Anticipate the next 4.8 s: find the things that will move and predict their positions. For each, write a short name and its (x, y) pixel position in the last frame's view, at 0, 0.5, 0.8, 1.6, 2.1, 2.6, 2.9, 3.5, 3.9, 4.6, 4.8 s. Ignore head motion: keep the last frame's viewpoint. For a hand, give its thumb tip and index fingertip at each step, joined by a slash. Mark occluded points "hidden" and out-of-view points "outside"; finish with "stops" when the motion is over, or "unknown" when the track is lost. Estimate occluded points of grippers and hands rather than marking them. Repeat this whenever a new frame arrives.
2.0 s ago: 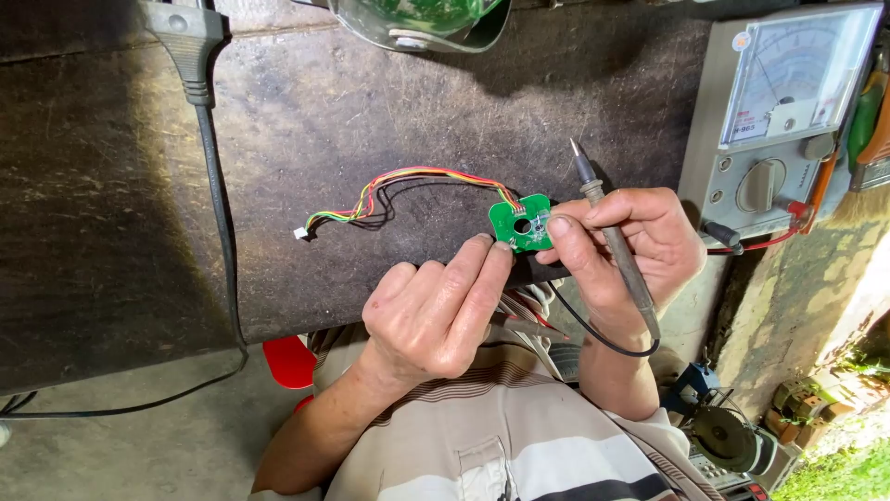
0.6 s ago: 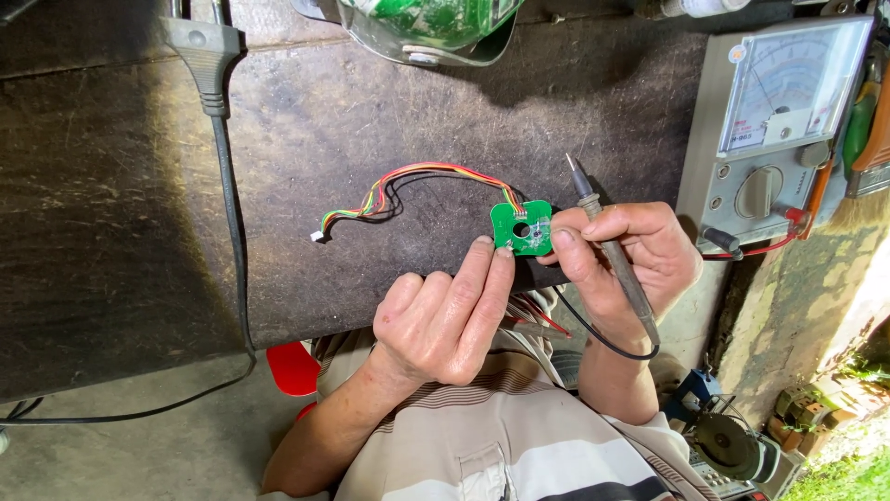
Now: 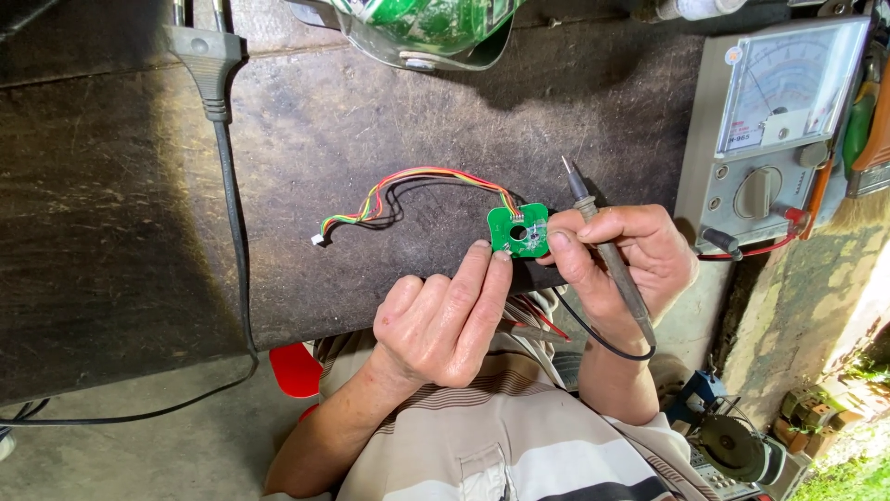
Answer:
green circuit board with coloured wires: (517, 231) (518, 231) (517, 231) (515, 230) (514, 231) (515, 231) (514, 229) (513, 229) (512, 229) (517, 241) (503, 251)
red multimeter probe: (520, 328) (518, 328) (516, 328) (515, 329) (514, 326) (512, 322) (511, 322) (509, 324) (509, 326) (506, 346) (440, 353)
left hand: (486, 279)/(508, 256) (480, 282)/(506, 253) (482, 279)/(503, 254) (485, 278)/(503, 254) (481, 278)/(502, 253) (482, 275)/(503, 251) (481, 276)/(502, 252) (481, 277)/(503, 254) (484, 273)/(502, 254) (478, 289)/(499, 262) (467, 267)/(463, 264)

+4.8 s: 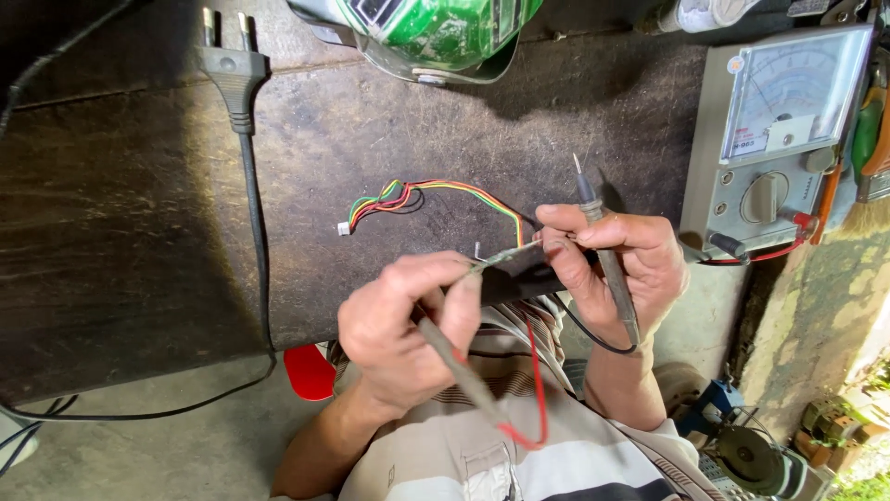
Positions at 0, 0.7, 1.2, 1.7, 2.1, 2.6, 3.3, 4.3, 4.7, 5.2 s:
green circuit board with coloured wires: (509, 255) (489, 246) (494, 246) (492, 247) (495, 247) (497, 246) (493, 247) stops
black multimeter probe: (608, 256) (629, 310) (599, 313) (596, 322) (578, 328) (570, 322) (569, 320) (598, 319) stops
red multimeter probe: (448, 352) (416, 338) (419, 337) stops
left hand: (474, 270)/(470, 267) (451, 258)/(449, 237) (452, 258)/(452, 248) (448, 260)/(434, 249) (445, 259)/(425, 250) (454, 262)/(429, 257) (446, 261)/(427, 256) (441, 260)/(425, 262) (439, 258)/(423, 260) (441, 262)/(426, 267)
right hand: (556, 238)/(590, 239) (613, 341)/(594, 299) (573, 340)/(550, 290) (568, 346)/(541, 300) (543, 355)/(520, 308) (534, 345)/(513, 300) (528, 337)/(511, 297) (564, 336)/(538, 290) (564, 336)/(538, 290) (572, 338)/(540, 293)

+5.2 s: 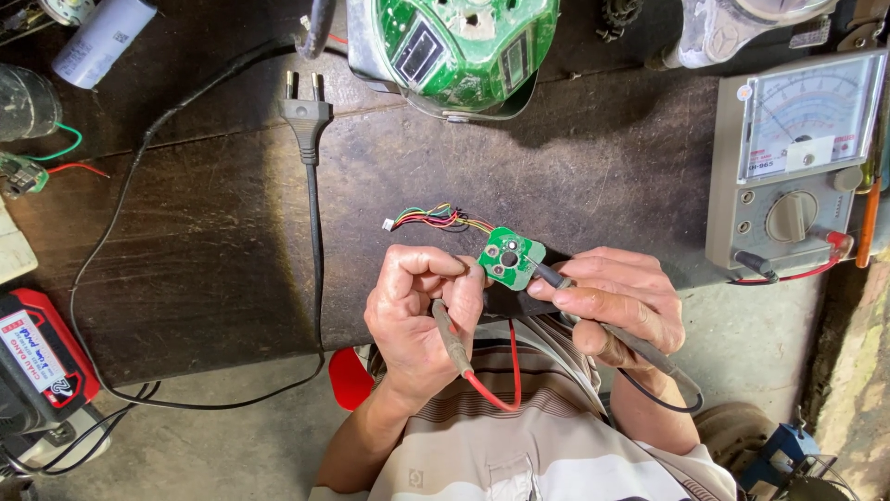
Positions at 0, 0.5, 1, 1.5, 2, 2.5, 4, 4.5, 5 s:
green circuit board with coloured wires: (510, 259) (509, 256) (512, 258) (511, 255) (540, 260) (524, 265) (517, 266) (507, 260) (511, 258)
black multimeter probe: (609, 326) (607, 324) (607, 322) (607, 321) (611, 279) (603, 289) (671, 284) (601, 277) hidden
red multimeter probe: (448, 333) (447, 330) (453, 345) (465, 348) (498, 349) (483, 348) (480, 331) (470, 327) (479, 331)
left hand: (466, 271)/(453, 275) (467, 269)/(454, 273) (481, 273)/(468, 276) (481, 271)/(471, 248) (496, 278)/(510, 270) (488, 267)/(502, 255) (494, 269)/(501, 249) (481, 267)/(489, 247) (484, 263)/(496, 245)
right hand: (585, 343)/(557, 302) (590, 355)/(561, 309) (591, 349)/(558, 305) (594, 344)/(561, 302) (553, 260)/(574, 249) (547, 267)/(564, 260) (756, 382)/(692, 238) (599, 285)/(601, 236) (527, 272)/(532, 237)

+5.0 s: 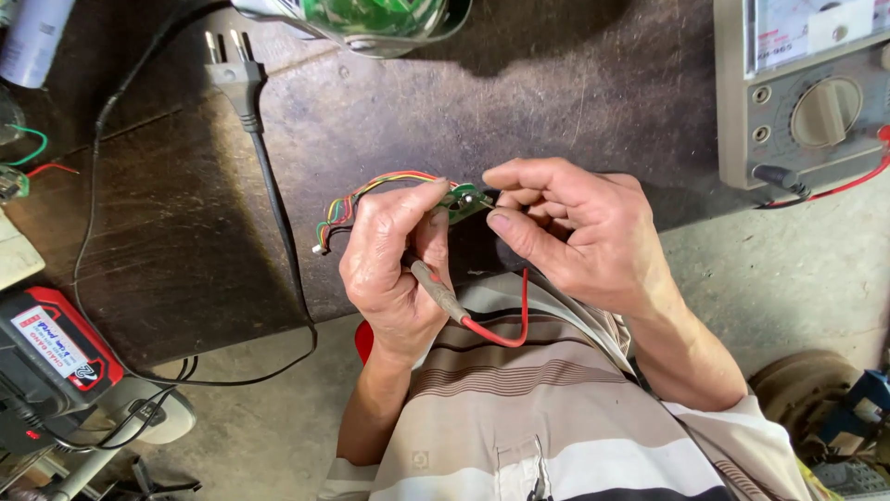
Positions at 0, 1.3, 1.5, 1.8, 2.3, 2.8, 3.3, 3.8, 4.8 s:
green circuit board with coloured wires: (467, 203) (472, 246) (472, 274) (474, 285) (475, 283) (472, 278) stops
red multimeter probe: (432, 285) (448, 347) (448, 383) (398, 422) (385, 406) (391, 364) (401, 350) (402, 350) (398, 343)
left hand: (432, 210)/(441, 189) (455, 255)/(451, 246) (454, 304)/(455, 291) (418, 361)/(407, 342) (430, 382)/(419, 385) (456, 329)/(455, 305) (462, 312)/(462, 294) (463, 307)/(463, 292) (458, 306)/(459, 286)
right hand: (493, 218)/(494, 178) (502, 254)/(482, 235) (512, 279)/(481, 274) (506, 291)/(491, 287) (492, 298)/(489, 291) (500, 287)/(481, 285) (497, 285)/(481, 284) stops

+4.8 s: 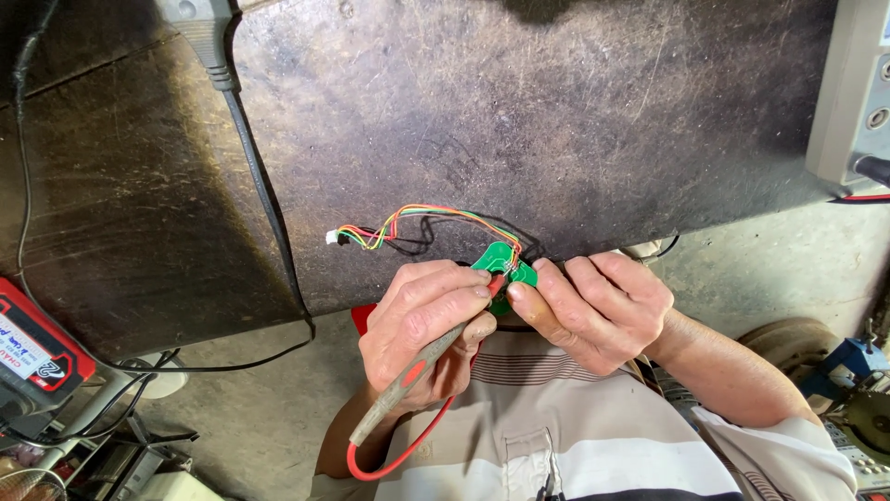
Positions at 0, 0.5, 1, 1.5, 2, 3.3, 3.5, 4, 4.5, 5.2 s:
green circuit board with coloured wires: (502, 274) (502, 274) (502, 274) (503, 272) (503, 274) (503, 274) (503, 273) (523, 268) (514, 229) (516, 234)
red multimeter probe: (420, 365) (419, 364) (418, 363) (423, 365) (419, 364) (425, 363) (422, 362) (358, 361) (391, 290) (399, 304)
left hand: (493, 323)/(491, 295) (492, 319)/(489, 292) (490, 320)/(492, 291) (495, 316)/(491, 290) (481, 315)/(481, 292) (486, 322)/(488, 296) (487, 318)/(485, 295) (404, 352)/(424, 316) (476, 251)/(465, 234) (477, 250)/(449, 252)
right hand: (528, 281)/(510, 282) (530, 278)/(514, 281) (530, 278)/(514, 281) (532, 278)/(512, 281) (521, 291)/(516, 284) (523, 293)/(515, 283) (522, 292)/(517, 285) (566, 289)/(550, 262) (559, 238)/(547, 214) (552, 244)/(540, 226)

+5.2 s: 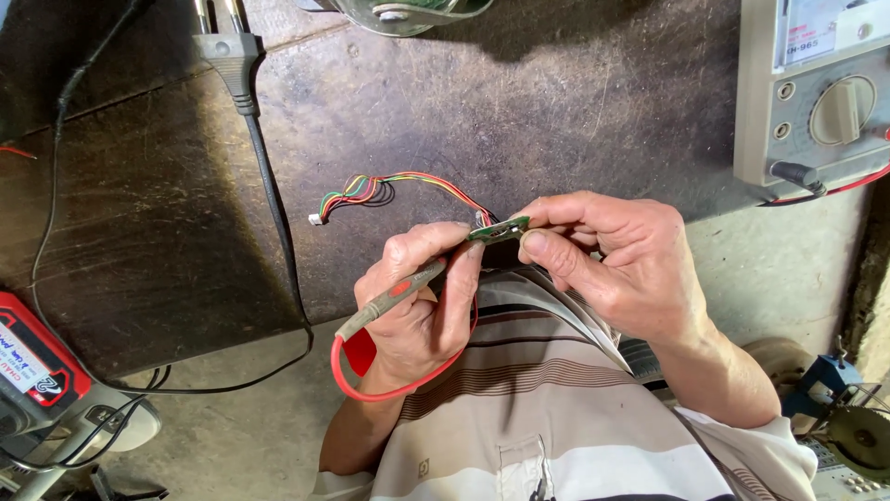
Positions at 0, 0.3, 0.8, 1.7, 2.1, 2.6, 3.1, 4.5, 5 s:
green circuit board with coloured wires: (498, 230) (497, 231) (500, 241) (515, 326) (514, 328) (510, 324) stops
red multimeter probe: (398, 291) (394, 289) (398, 312) (376, 440) (367, 365) (398, 308) (402, 302) (392, 289) (390, 289)
left hand: (465, 245)/(442, 241) (467, 241)/(463, 237) (476, 260)/(469, 253) (431, 393)/(454, 346) (447, 344)/(455, 316) (456, 317)/(469, 299) (469, 308)/(484, 300) (457, 304)/(470, 291) (456, 305)/(466, 290)
right hand: (529, 240)/(518, 226) (527, 242)/(518, 226) (526, 241)/(515, 233) (557, 332)/(527, 311) (553, 315)/(529, 316) (544, 313)/(529, 311) (541, 310)/(530, 311) stops

